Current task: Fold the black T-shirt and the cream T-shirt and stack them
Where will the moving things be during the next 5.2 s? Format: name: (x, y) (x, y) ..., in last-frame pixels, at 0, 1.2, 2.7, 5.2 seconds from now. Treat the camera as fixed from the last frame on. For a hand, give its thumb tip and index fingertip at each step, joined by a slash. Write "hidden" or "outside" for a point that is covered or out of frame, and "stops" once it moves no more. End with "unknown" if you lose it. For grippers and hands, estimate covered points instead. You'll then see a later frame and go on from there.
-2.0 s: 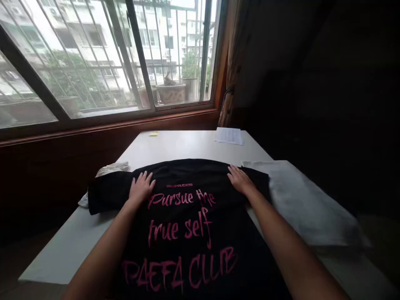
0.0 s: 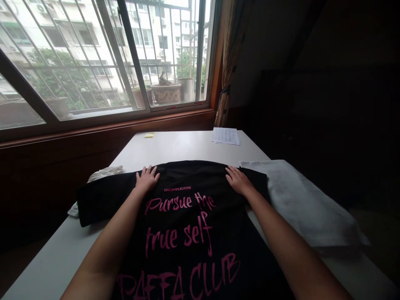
black T-shirt with pink lettering: (182, 238) (181, 233) (183, 234) (180, 246)
left hand: (159, 173)/(156, 167) (170, 169)/(166, 162) (170, 168)/(166, 161) (91, 209)/(85, 207)
right hand: (227, 176)/(226, 168) (193, 171)/(195, 162) (220, 169)/(221, 161) (167, 218)/(163, 205)

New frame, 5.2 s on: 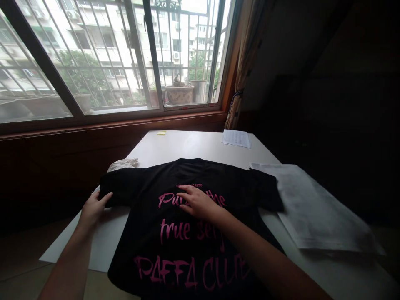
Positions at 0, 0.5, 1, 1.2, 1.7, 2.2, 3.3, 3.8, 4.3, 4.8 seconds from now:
black T-shirt with pink lettering: (191, 233) (191, 228) (193, 224) (195, 225) (194, 227) (193, 228) (193, 228) (194, 224) stops
left hand: (114, 192)/(107, 190) (101, 177)/(100, 172) (165, 187)/(172, 179) (175, 217)/(183, 214) (141, 207)/(144, 199) (134, 206)/(134, 206) (132, 208)/(137, 205) (132, 208)/(136, 208) (135, 208)/(142, 206) (140, 208)/(147, 200)
right hand: (180, 207)/(176, 195) (148, 197)/(149, 185) (164, 163)/(159, 166) (167, 164)/(166, 167) (162, 182)/(162, 172) (170, 172)/(168, 169) (172, 170)/(170, 172) (149, 170)/(147, 163) (150, 168)/(148, 164) (153, 174)/(155, 163)

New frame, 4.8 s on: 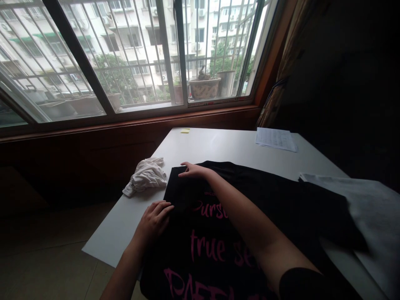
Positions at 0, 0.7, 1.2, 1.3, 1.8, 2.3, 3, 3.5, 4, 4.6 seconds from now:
left hand: (168, 215)/(175, 207) (168, 216)/(174, 210) (165, 217)/(172, 210) (164, 216)/(171, 211) (182, 196)/(185, 186) (191, 178)/(187, 169) (197, 175)/(194, 164) (267, 198)/(266, 188) (281, 202)/(276, 186) (261, 187)/(253, 175)
right hand: (179, 177)/(181, 165) (190, 180)/(188, 177) (182, 218)/(182, 216) (181, 218)/(182, 216) (186, 237)/(180, 219) (195, 264)/(187, 232) (327, 211)/(348, 207) (348, 213)/(356, 207) (341, 194)/(355, 190) (351, 193)/(361, 183)

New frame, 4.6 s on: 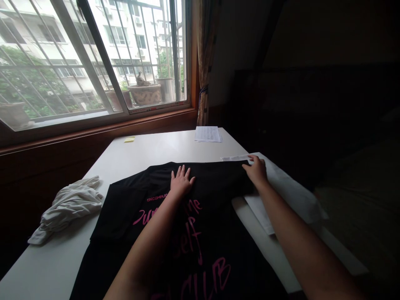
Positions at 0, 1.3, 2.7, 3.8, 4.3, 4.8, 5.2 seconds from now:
left hand: (196, 178)/(190, 169) (202, 178)/(204, 172) (196, 175)/(200, 167) (210, 174)/(210, 165) (189, 171)/(190, 164) (131, 207)/(134, 195) (130, 209)/(133, 196)
right hand: (244, 165)/(247, 157) (239, 163)/(239, 154) (227, 204)/(218, 202) (227, 201)/(224, 196) (227, 203)/(223, 198) (227, 208)/(224, 195) (236, 225)/(233, 208)

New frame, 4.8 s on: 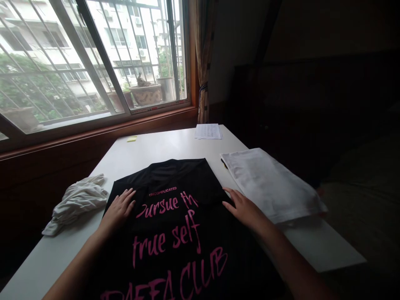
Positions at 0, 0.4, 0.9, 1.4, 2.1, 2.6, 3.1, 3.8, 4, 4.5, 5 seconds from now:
black T-shirt with pink lettering: (170, 242) (171, 241) (174, 239) (175, 239) (182, 233) (198, 227) (195, 229) (195, 217) (191, 206) (189, 208) (189, 212)
left hand: (134, 202)/(136, 191) (133, 204)/(136, 192) (133, 204)/(135, 192) (128, 194)/(129, 188) (126, 178)/(123, 180) (107, 220)/(100, 226) (120, 196)/(117, 194) (130, 166)/(132, 162) (128, 161)/(128, 156) (108, 218)/(109, 206) (96, 232)/(83, 221)
right hand: (225, 201)/(222, 189) (234, 217)/(231, 201) (240, 219)/(237, 206) (243, 226)/(244, 206) (267, 211)/(266, 197) (250, 162)/(249, 156) (263, 179)/(264, 179) (260, 157)/(263, 154) (249, 146)/(252, 141) (267, 189)/(273, 182) (271, 240)/(280, 220)

